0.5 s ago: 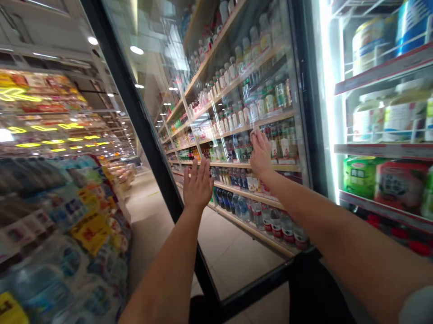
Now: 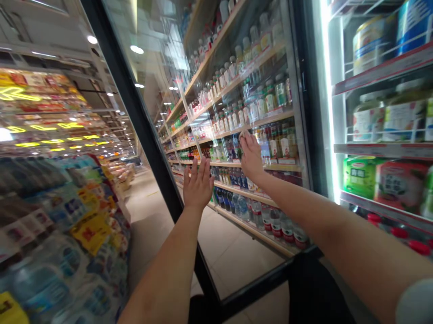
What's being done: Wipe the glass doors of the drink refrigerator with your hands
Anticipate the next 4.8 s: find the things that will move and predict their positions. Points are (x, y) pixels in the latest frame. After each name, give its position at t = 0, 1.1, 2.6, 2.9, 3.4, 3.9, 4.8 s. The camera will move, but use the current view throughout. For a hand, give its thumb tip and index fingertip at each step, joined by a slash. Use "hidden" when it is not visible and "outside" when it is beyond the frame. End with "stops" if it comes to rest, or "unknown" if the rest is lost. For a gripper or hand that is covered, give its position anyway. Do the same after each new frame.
small white patterned wiping cloth: (244, 137) (256, 130) (213, 159) (211, 157) (208, 153) (206, 147) (206, 144)
right hand: (245, 152)/(239, 137) (253, 144)/(249, 128) (222, 170)/(210, 161) (221, 169)/(208, 161) (218, 167)/(205, 160) (217, 163)/(203, 154) (219, 161)/(203, 152)

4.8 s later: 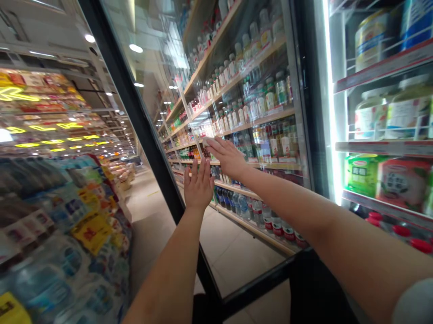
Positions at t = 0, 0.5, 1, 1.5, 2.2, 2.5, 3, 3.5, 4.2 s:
small white patterned wiping cloth: (206, 143) (202, 150) (202, 139) (196, 152) (200, 151) (209, 151) (206, 140) (204, 142) (204, 160)
left hand: (212, 177)/(209, 160) (212, 177)/(208, 161) (212, 177)/(209, 161) (212, 177)/(209, 164) (211, 169)/(202, 155) (214, 170)/(213, 152) (218, 163)/(219, 147) (217, 167)/(217, 149) (209, 179)/(212, 162)
right hand: (219, 160)/(203, 151) (217, 160)/(201, 153) (213, 156)/(198, 148) (207, 167)/(193, 160) (209, 159)/(205, 138) (235, 154)/(232, 139) (237, 159)/(236, 143) stops

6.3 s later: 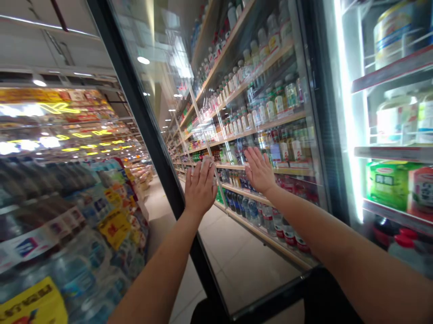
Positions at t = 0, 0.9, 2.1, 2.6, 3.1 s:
small white patterned wiping cloth: (208, 161) (216, 168) (206, 160) (221, 170) (223, 172)
left hand: (214, 182)/(215, 164) (218, 185)/(222, 167) (217, 184)/(219, 165) (223, 187)/(226, 169) (221, 188)/(230, 173)

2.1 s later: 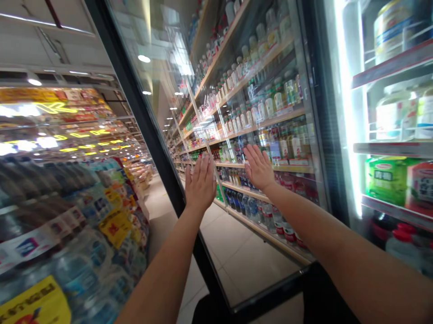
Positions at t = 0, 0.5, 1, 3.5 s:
small white patterned wiping cloth: (206, 157) (221, 167) (223, 169) (217, 177)
left hand: (217, 181)/(219, 163) (223, 184)/(226, 166) (221, 185)/(230, 170) unknown
right hand: (247, 165)/(244, 149) (247, 164)/(244, 149) (247, 165)/(244, 149) (223, 201)/(214, 195)

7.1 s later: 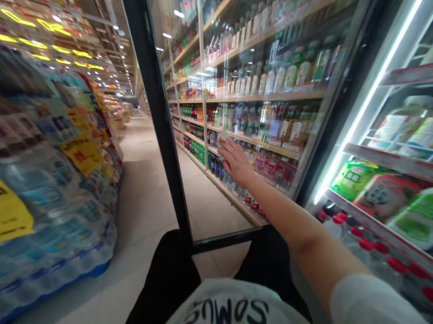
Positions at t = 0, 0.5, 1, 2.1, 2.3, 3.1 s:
small white patterned wiping cloth: (222, 140) (232, 138) (228, 122) (261, 100) (241, 105) (235, 108)
right hand: (228, 161)/(219, 150) (231, 162)/(224, 147) (230, 144)/(226, 125) (251, 119)/(251, 101) (244, 124)/(240, 106) (232, 130)/(228, 110)

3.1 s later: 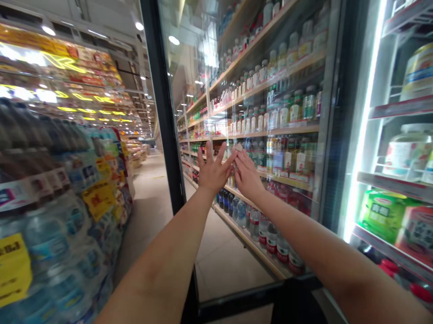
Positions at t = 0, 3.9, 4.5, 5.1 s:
small white patterned wiping cloth: (237, 151) (247, 176) (257, 148) (261, 142)
left hand: (231, 167)/(237, 151) (214, 200)/(216, 181) (229, 167)/(228, 150) (229, 166)/(228, 148)
right hand: (237, 170)/(231, 153) (218, 268)/(191, 255) (251, 166)/(245, 149) (251, 157)/(251, 141)

